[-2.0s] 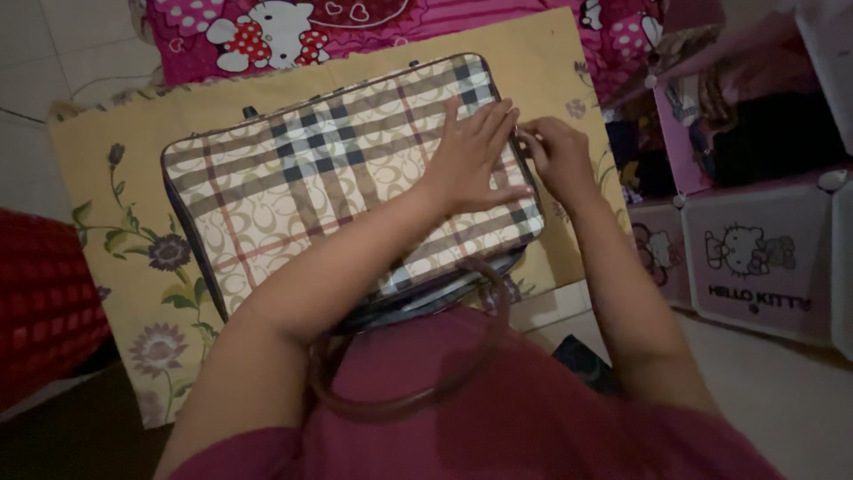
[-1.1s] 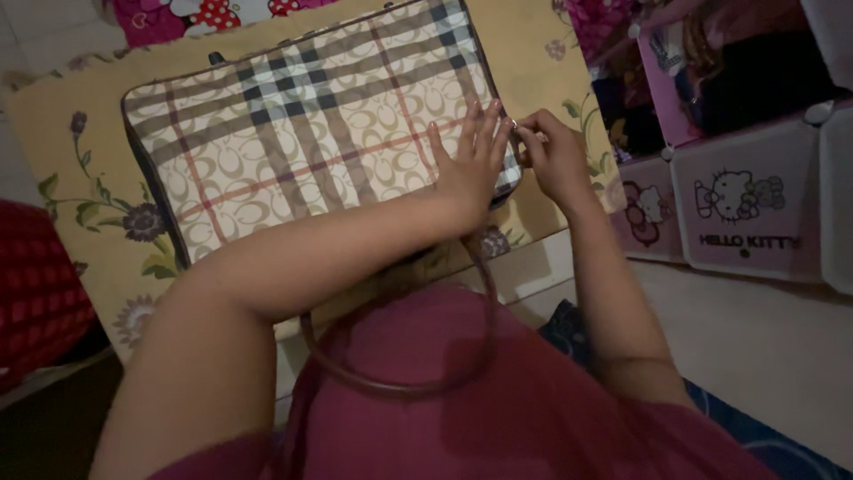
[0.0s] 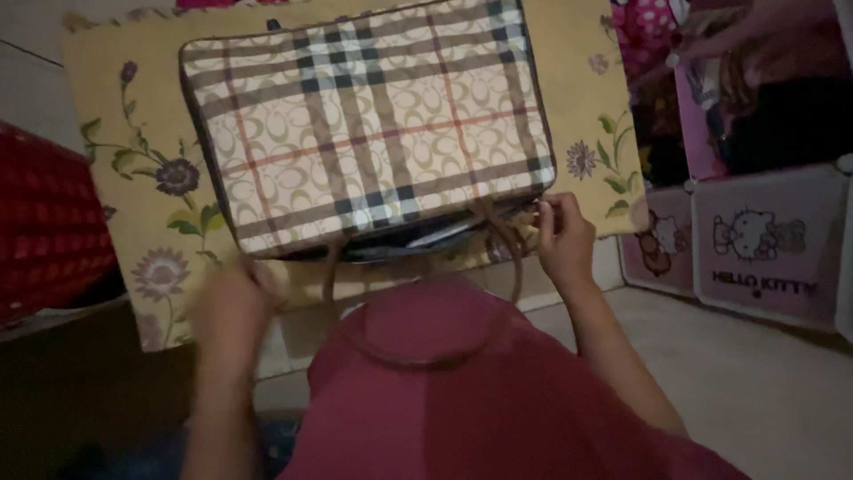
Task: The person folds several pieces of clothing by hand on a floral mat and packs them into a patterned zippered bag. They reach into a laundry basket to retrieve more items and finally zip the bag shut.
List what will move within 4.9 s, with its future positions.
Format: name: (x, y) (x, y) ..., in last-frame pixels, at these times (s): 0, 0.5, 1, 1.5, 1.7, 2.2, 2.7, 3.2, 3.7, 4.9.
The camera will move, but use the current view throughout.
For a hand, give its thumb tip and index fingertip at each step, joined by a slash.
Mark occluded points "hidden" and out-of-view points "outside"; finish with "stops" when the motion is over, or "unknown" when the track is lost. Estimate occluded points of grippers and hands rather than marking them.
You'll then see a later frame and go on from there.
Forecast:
beige plaid zippered bag with brown handle: (369, 131) (377, 133) (379, 135) (373, 137) (364, 141) (355, 140) (359, 141) (358, 140) (358, 132) (336, 139)
left hand: (269, 261)/(256, 262) (468, 278)/(462, 200) (436, 222)/(462, 190) (446, 226)/(452, 195) (451, 225)/(451, 193) (442, 217)/(445, 192) (395, 247)/(394, 193) (385, 242)/(390, 201) (340, 292)/(325, 266) (259, 291)/(251, 275)
right hand: (542, 202)/(545, 202) (550, 209)/(550, 207) (550, 215)/(551, 214) (520, 220)/(526, 221) (514, 202)/(519, 206) (482, 223)/(485, 209) (461, 225)/(461, 207) (407, 259)/(412, 256) (376, 255)/(391, 260) (254, 297)/(268, 286)

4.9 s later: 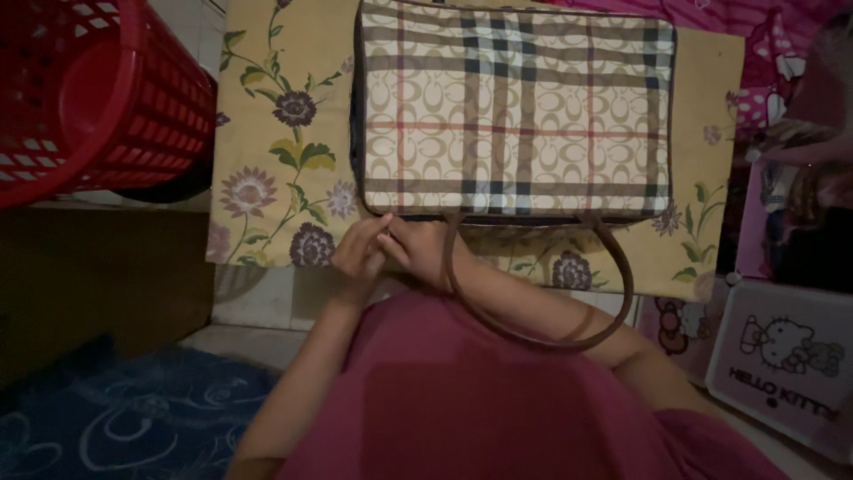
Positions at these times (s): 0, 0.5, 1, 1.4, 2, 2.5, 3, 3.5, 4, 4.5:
beige plaid zippered bag with brown handle: (513, 117) (509, 112) (513, 109) (511, 105) (514, 101) (515, 99) (515, 95) (521, 108) (526, 107) (517, 125)
left hand: (379, 235)/(384, 217) (375, 222)/(372, 217) (347, 192)/(344, 184) (345, 158)/(346, 150) (347, 134)/(342, 134) (344, 37)/(341, 37) outside (432, 150)/(361, 91) (460, 253)/(373, 149) (444, 261)/(368, 189)
right hand: (381, 239)/(392, 233) (450, 228)/(465, 207) (434, 205)/(429, 188) (433, 204)/(428, 188) (432, 204)/(427, 187) (430, 200)/(428, 186) (431, 207)/(429, 182) (614, 239)/(576, 247) (590, 281)/(581, 279) (571, 278)/(576, 259)

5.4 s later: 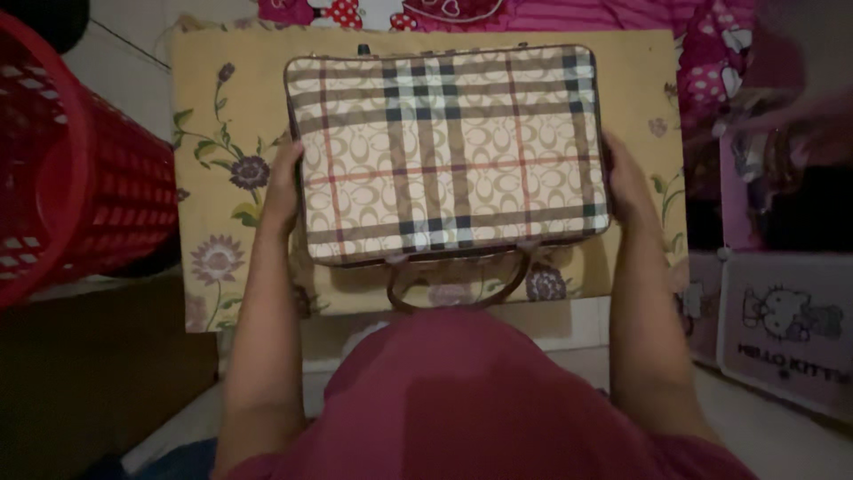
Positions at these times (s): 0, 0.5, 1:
left hand: (296, 135)/(292, 116) (395, 102)/(381, 59) (404, 117)/(385, 70)
right hand: (607, 132)/(593, 121) (418, 137)/(417, 88) (510, 125)/(531, 77)

